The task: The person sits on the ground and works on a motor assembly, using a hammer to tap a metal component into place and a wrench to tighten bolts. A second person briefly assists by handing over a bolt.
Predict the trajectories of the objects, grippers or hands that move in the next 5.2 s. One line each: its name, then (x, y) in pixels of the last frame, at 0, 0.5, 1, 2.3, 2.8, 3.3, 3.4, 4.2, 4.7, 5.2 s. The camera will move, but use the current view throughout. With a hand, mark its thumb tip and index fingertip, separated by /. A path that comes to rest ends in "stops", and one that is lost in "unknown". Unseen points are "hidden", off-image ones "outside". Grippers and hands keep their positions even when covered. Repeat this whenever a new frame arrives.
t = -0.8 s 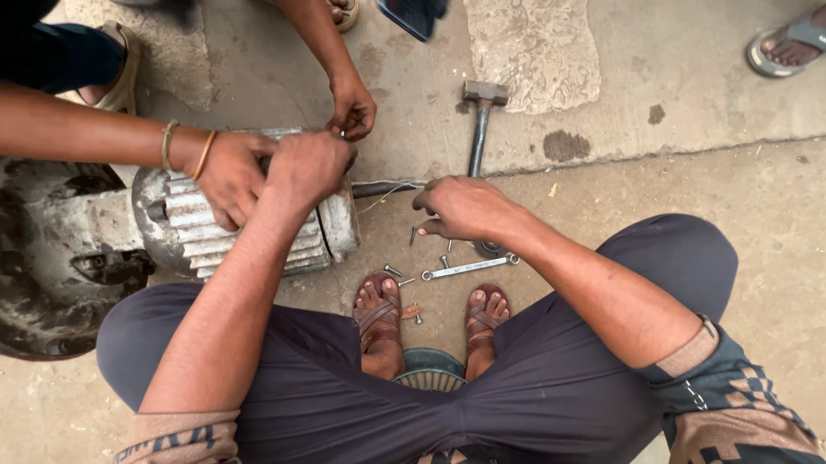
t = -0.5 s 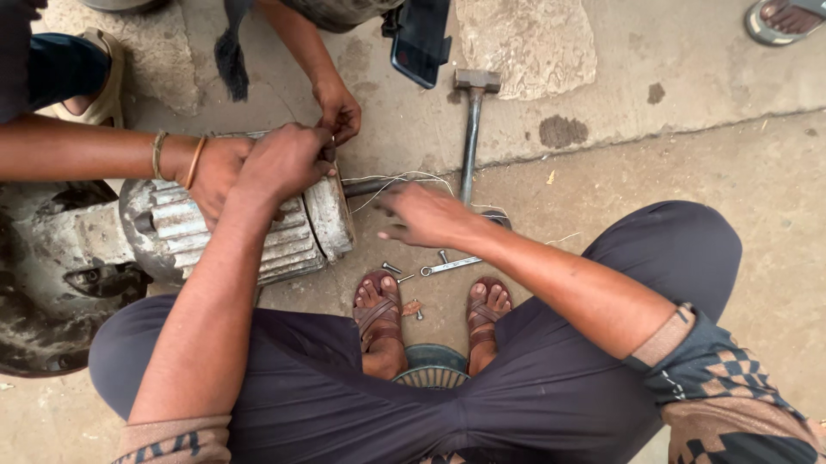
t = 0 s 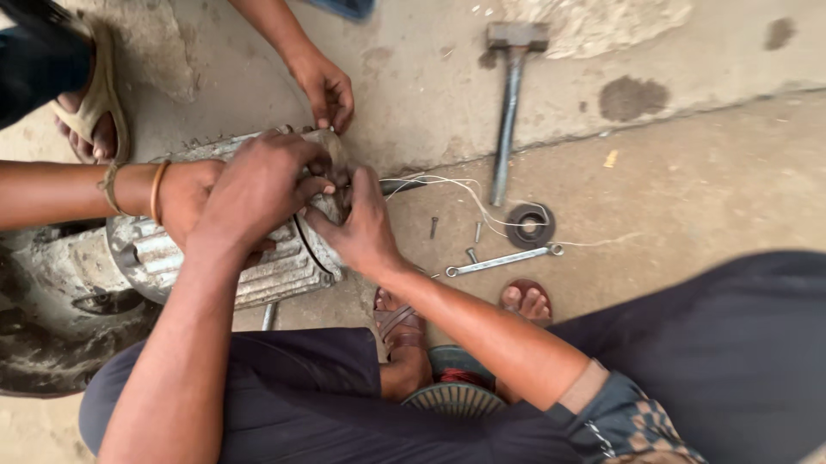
left hand: (323, 184)/(322, 157) (278, 170)/(285, 150) (279, 201)/(289, 179) (335, 229)/(324, 151) (326, 204)/(314, 164) (313, 195)/(316, 157) (315, 193)/(315, 147) (314, 189)/(313, 146) (306, 199)/(303, 150) (296, 179)/(297, 157)
right hand: (310, 211)/(334, 176) (307, 201)/(318, 188) (323, 189)/(326, 174) (411, 182)/(408, 191) (373, 252)/(379, 248) (366, 256)/(371, 250) (366, 257)/(371, 248) (361, 261)/(364, 253) (356, 264)/(357, 259) (354, 260)/(358, 256)

